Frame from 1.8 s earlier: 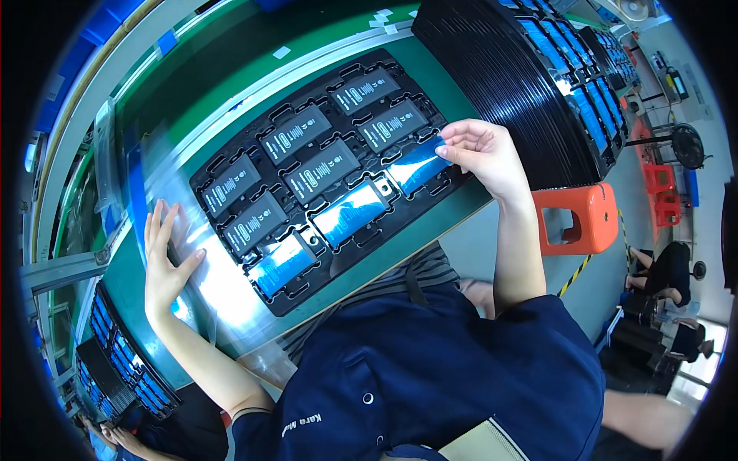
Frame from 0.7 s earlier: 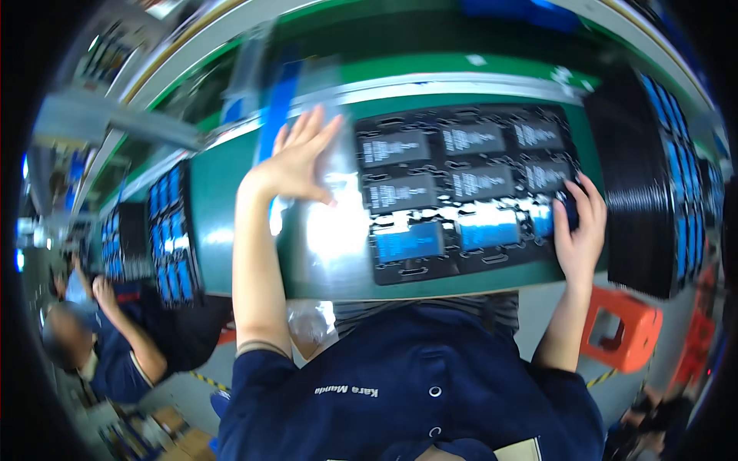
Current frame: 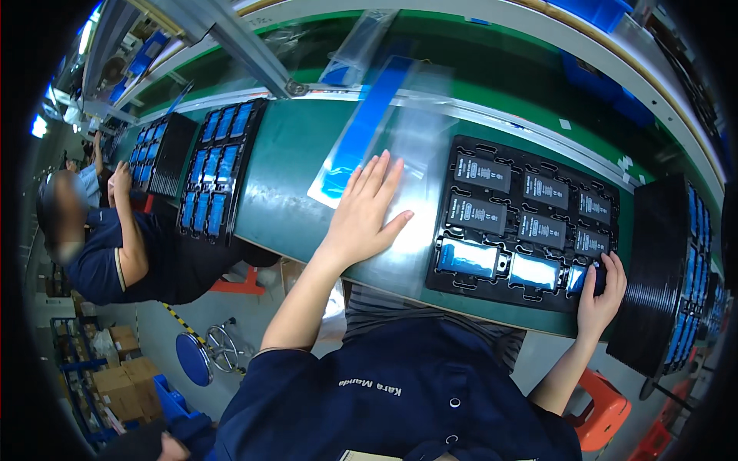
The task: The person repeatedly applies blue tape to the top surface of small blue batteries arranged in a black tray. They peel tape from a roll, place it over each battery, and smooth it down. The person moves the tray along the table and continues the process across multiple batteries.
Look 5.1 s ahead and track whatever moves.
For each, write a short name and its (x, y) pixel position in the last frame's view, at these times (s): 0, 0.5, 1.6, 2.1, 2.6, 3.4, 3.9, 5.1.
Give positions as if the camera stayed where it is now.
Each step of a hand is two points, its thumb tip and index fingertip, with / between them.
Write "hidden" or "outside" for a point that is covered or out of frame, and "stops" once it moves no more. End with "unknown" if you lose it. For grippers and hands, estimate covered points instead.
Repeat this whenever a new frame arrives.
clear backing strip with blue films: (366, 124) (366, 124) (366, 124) (366, 124) (370, 125) (418, 132) (450, 144) (441, 100)
left hand: (409, 215)/(402, 163) (433, 170)/(422, 140) (393, 245)/(397, 217) (353, 166)/(351, 137) (345, 151)/(341, 130) (402, 163)/(397, 145) (461, 164)/(451, 128) (459, 162)/(450, 145)
right hand: (595, 271)/(606, 258) (598, 264)/(608, 251) (598, 264)/(609, 252) (601, 261)/(612, 246) (605, 256)/(615, 243) (534, 221)/(544, 181) (484, 176)/(488, 140) (490, 182)/(499, 145)

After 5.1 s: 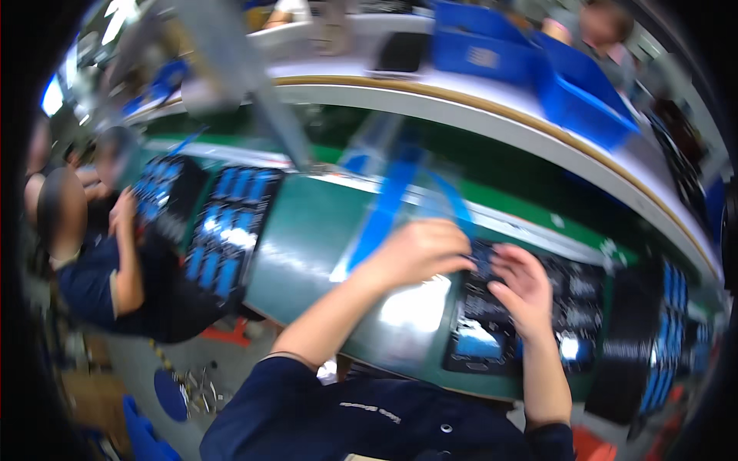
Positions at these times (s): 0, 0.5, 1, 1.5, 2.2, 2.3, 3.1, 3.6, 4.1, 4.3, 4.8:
blue film piece: hidden hidden (529, 280) (487, 311) stops
blue film piece: hidden hidden hidden hidden hidden hidden hidden hidden (483, 267) (529, 244) (493, 277)
clear backing strip with blue films: (457, 210) (459, 219) (414, 202) (434, 216) (436, 213) (436, 213) (446, 219) (466, 234) (453, 222) (439, 218) (443, 215)
left hand: (467, 269)/(461, 254) (456, 276)/(459, 266) (405, 195)/(411, 207) (437, 228)/(438, 191) (436, 228)/(437, 191) (436, 229)/(437, 192) (444, 238)/(446, 198) (462, 271)/(479, 247) (457, 262)/(466, 249) (414, 204)/(435, 224) (432, 217)/(437, 218)
right hand: (492, 288)/(503, 255) (475, 292)/(478, 274) (542, 295)/(548, 285) (505, 314)/(512, 303) unknown

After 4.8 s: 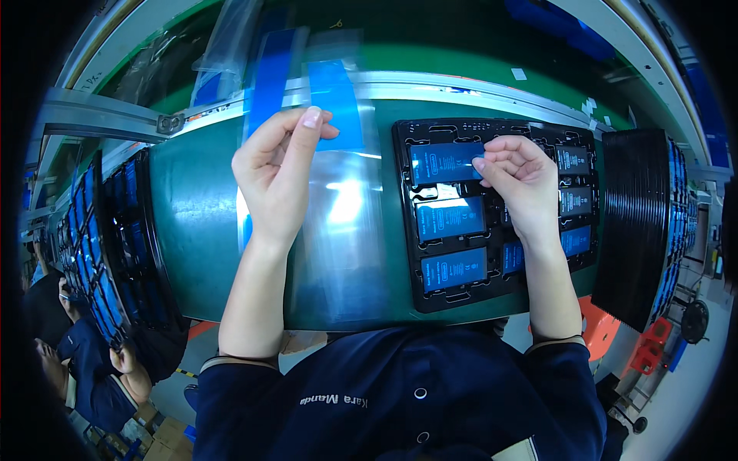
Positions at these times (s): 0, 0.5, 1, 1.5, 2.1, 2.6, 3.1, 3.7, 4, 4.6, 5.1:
blue film piece: hidden hidden hidden hidden hidden hidden (529, 142) (522, 149) (513, 158) stops
clear backing strip with blue films: (334, 106) (338, 101) (338, 96) (362, 107) (426, 174) (410, 161) (363, 140) (352, 231) (369, 201) (364, 158) (365, 162)
left hand: (314, 117)/(325, 113) (332, 124)/(328, 109) (335, 126)/(330, 108) (359, 144)/(349, 97) (426, 200)/(437, 155) (412, 198)/(423, 188) (323, 130)/(349, 159) (325, 259)/(331, 246) (344, 232)/(351, 205) (345, 191)/(353, 141) (341, 184)/(352, 135)
right hand: (479, 162)/(485, 148) (477, 161)/(483, 149) (473, 163)/(480, 149) (467, 167)/(473, 147) (445, 196)/(442, 156) (443, 207)/(447, 190) (558, 149)/(557, 138) (550, 151)/(553, 136) (540, 156)/(542, 140) stops

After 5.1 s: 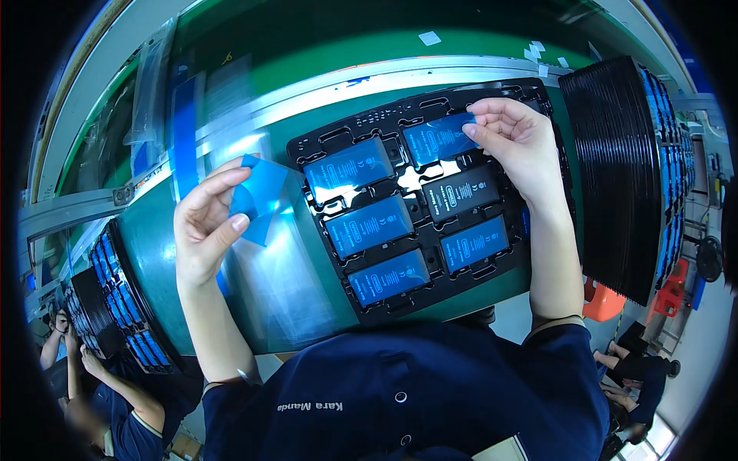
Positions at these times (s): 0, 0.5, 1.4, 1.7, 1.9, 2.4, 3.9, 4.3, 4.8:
blue film piece: hidden hidden hidden hidden hidden (378, 255) (459, 192) stops
clear backing strip with blue films: (263, 196) (304, 234) (356, 229) (355, 230) (344, 225) (223, 166) (233, 163) stops
left hand: (246, 224)/(243, 175) (295, 240)/(304, 205) (339, 229)/(342, 214) (345, 226)/(337, 228) (341, 214)/(339, 212) (202, 148)/(204, 149) (210, 156)/(213, 149) stops
right hand: (469, 128)/(469, 110) (403, 198)/(392, 139) (362, 218)/(350, 208) (376, 216)/(366, 209) (376, 225)/(362, 221) (417, 250)/(409, 250) (487, 183)/(489, 165) stops

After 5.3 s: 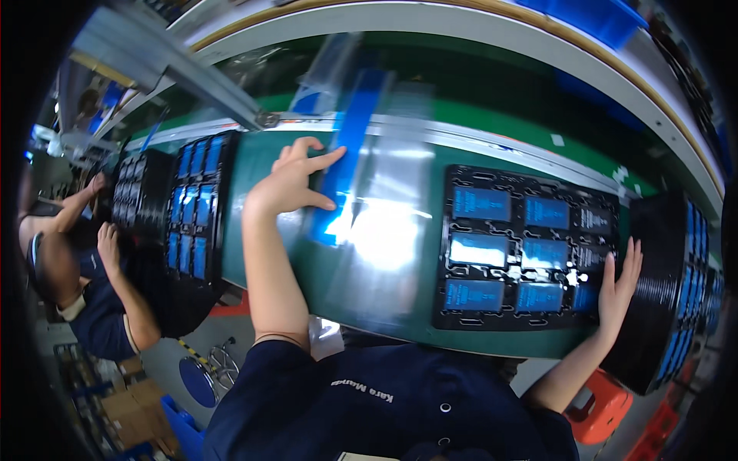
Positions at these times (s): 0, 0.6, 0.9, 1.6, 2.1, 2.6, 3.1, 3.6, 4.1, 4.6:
blue film piece: hidden hidden hidden hidden hidden hidden (582, 179) (589, 209) (586, 225) (586, 225)
clear backing strip with blue films: (348, 156) (343, 162) (423, 141) (468, 167) (455, 153) (440, 137) (424, 122) (420, 126) (407, 114) (419, 112)
left hand: (326, 212)/(344, 156) (331, 167)/(335, 135) (421, 182)/(433, 138) (424, 213)/(425, 199) (377, 146)/(386, 148) (417, 167)/(413, 156) (443, 190)/(427, 123) (453, 214)/(432, 137) (426, 181)/(389, 122) (427, 184)/(391, 124)
right hand: (608, 256)/(627, 237) (597, 266)/(619, 249) (508, 251)/(517, 212) (482, 243)/(484, 233) (570, 183)/(573, 180) (560, 176)/(564, 176) (600, 189)/(604, 177) (608, 218)/(610, 208) (605, 231)/(607, 222) (603, 232)/(606, 223)

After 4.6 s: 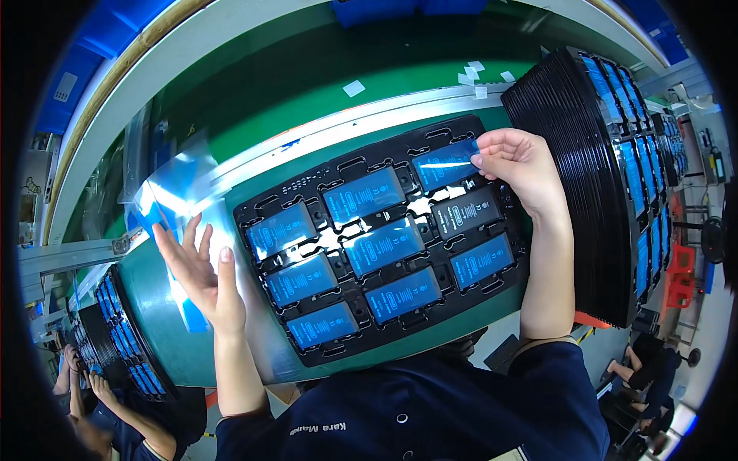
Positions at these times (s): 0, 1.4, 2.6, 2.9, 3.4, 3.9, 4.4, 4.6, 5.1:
blue film piece: hidden hidden (487, 185) (473, 198) (467, 204) (467, 203) (466, 203) (465, 205) (468, 196)
clear backing strip with blue films: (171, 194) (299, 229) (249, 226) (239, 230) stops
left hand: (219, 248)/(157, 224) (302, 316)/(286, 292) (209, 278)/(242, 265) (185, 271)/(223, 256) (192, 263)/(221, 250) (196, 263)/(223, 249) (197, 262)/(224, 250) (201, 266)/(227, 253) (210, 255)/(232, 244)
right hand: (476, 159)/(476, 146) (427, 224)/(426, 169) (514, 202)/(517, 184) (502, 197)/(505, 177) (493, 199)/(497, 182) (493, 200)/(496, 183) (490, 200)/(494, 182) (489, 212)/(497, 183) (503, 211)/(521, 196)

